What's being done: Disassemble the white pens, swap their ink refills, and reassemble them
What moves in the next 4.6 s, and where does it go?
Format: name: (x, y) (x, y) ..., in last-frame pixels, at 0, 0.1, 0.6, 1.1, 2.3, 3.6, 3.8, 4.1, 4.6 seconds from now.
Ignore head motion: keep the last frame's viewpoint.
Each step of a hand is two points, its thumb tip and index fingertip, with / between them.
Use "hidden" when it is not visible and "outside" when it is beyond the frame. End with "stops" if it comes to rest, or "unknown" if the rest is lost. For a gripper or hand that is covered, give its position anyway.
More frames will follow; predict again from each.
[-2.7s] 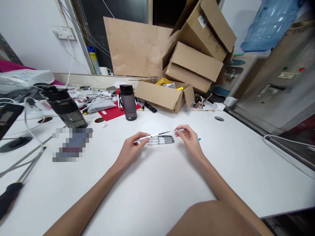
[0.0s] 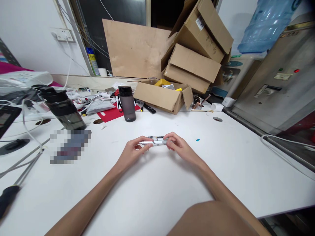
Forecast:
white pen barrel: (153, 142) (153, 143) (153, 143) (149, 144) (181, 138) (183, 137) stops
grey pen grip tip: (166, 142) (167, 142) (167, 143) (150, 160) (172, 148) (174, 145) stops
left hand: (152, 144)/(154, 143) (152, 144)/(154, 143) (152, 144)/(154, 144) (151, 139)/(154, 142) (142, 141)/(146, 143) (142, 144)/(146, 147) stops
right hand: (167, 141)/(164, 141) (168, 140)/(164, 141) (167, 141)/(162, 142) (156, 152)/(153, 152) (188, 127)/(187, 127) (192, 125)/(192, 125) (192, 126)/(193, 124) (193, 126)/(193, 125) (195, 125)/(194, 125)

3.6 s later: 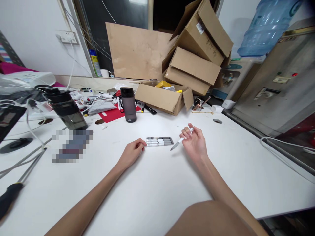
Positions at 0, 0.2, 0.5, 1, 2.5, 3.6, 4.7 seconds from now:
white pen barrel: (183, 138) (182, 138) (183, 137) (184, 137) (158, 149) (157, 149) (157, 164)
grey pen grip tip: (174, 146) (174, 146) (175, 145) (176, 145) hidden (171, 148) (172, 162)
left hand: (143, 145)/(147, 147) (143, 145)/(147, 147) (143, 145)/(147, 147) (143, 145)/(147, 147) (158, 149)/(161, 148) (150, 151)/(151, 150) (144, 146)/(146, 146)
right hand: (192, 126)/(191, 126) (192, 127)/(193, 126) (193, 127)/(193, 126) (195, 126)/(194, 126) (161, 150)/(160, 149) (173, 148)/(169, 148) (177, 146)/(175, 149)

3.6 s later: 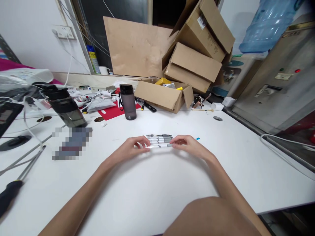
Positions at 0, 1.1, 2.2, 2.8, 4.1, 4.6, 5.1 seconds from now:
white pen barrel: (157, 146) (157, 161) stops
grey pen grip tip: (171, 145) (173, 159) stops
left hand: (150, 148)/(151, 147) (145, 143)/(146, 144) (149, 144)/(149, 145) stops
right hand: (173, 145)/(170, 145) (177, 143)/(175, 146) (175, 146)/(174, 147) (172, 143)/(170, 150) (169, 140)/(166, 142) (168, 143)/(166, 140) (169, 139)/(167, 141)

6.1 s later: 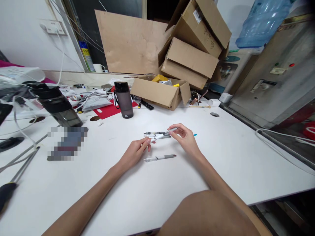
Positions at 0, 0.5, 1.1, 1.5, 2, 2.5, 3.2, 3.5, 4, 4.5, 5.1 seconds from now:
white pen barrel: (156, 138) (154, 135) (155, 137) (149, 133) (150, 136) (153, 138) (153, 138) stops
grey pen grip tip: (172, 130) (179, 126) (172, 136) (180, 132) (175, 132) stops
black ink refill: (165, 134) (168, 131) (166, 135) (172, 128) (167, 126) (165, 126) (167, 125) (169, 126) (168, 127) (166, 126) (165, 128)
left hand: (150, 140)/(152, 149) (148, 137)/(148, 147) (149, 138)/(148, 148) (143, 135)/(142, 143) (144, 137)/(146, 140) (145, 139)/(149, 140) (147, 141)/(150, 142) stops
right hand: (170, 132)/(170, 129) (177, 126)/(177, 125) (171, 131)/(171, 138) (180, 123)/(179, 133) (176, 126)/(175, 131) (174, 129)/(173, 129) (176, 127)/(175, 130) (178, 125)/(176, 133) (177, 125)/(175, 133) (175, 128)/(174, 129) (174, 129)/(174, 128)

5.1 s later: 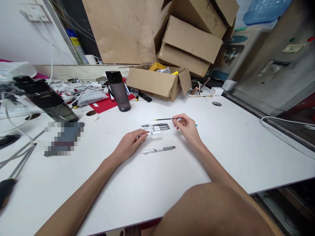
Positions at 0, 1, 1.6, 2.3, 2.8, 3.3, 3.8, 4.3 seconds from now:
white pen barrel: (153, 133) (153, 133) (153, 134) (153, 133) (147, 131) (145, 127) (145, 126) (147, 128)
grey pen grip tip: (176, 125) (181, 129) (183, 130) (183, 128) (180, 125) stops
black ink refill: (163, 119) (168, 120) (169, 121) (170, 119) (168, 115) (167, 117) (166, 120) (168, 121)
left hand: (147, 135)/(150, 136) (147, 135)/(151, 136) (147, 135)/(151, 136) (147, 134)/(150, 136) (144, 132)/(147, 133) (141, 129)/(144, 135) (141, 128)/(142, 136) (142, 129)/(144, 136)
right hand: (173, 120)/(173, 119) (180, 114)/(179, 128) (181, 113)/(181, 130) (182, 113)/(181, 128) (178, 115)/(178, 122) (177, 118)/(177, 118) stops

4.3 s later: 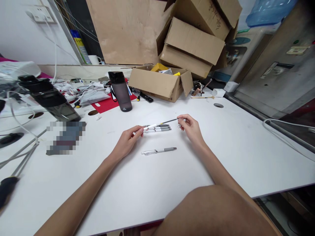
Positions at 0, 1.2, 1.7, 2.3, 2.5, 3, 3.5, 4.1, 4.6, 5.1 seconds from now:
white pen barrel: (148, 128) (151, 131) (150, 128) (150, 128) (150, 128) (152, 130) (153, 131) (155, 132) stops
grey pen grip tip: (181, 126) (171, 134) (174, 125) (175, 121) (173, 123) (168, 128) (167, 129) stops
black ink refill: (169, 121) (164, 129) (163, 125) (163, 125) (163, 125) hidden hidden hidden hidden hidden
left hand: (143, 129)/(145, 136) (146, 132)/(149, 131) (144, 130)/(148, 130) (144, 130)/(148, 129) (145, 131)/(149, 130) (147, 132)/(151, 133) (148, 133)/(151, 133) (149, 133)/(153, 133) stops
right hand: (179, 119)/(177, 119) (168, 127)/(167, 132) (175, 122)/(172, 122) (176, 120)/(174, 120) (175, 122)/(172, 122) (167, 129)/(164, 128) (166, 128)/(164, 128) (169, 127)/(164, 130) (170, 128)/(166, 125) (171, 127)/(166, 128)

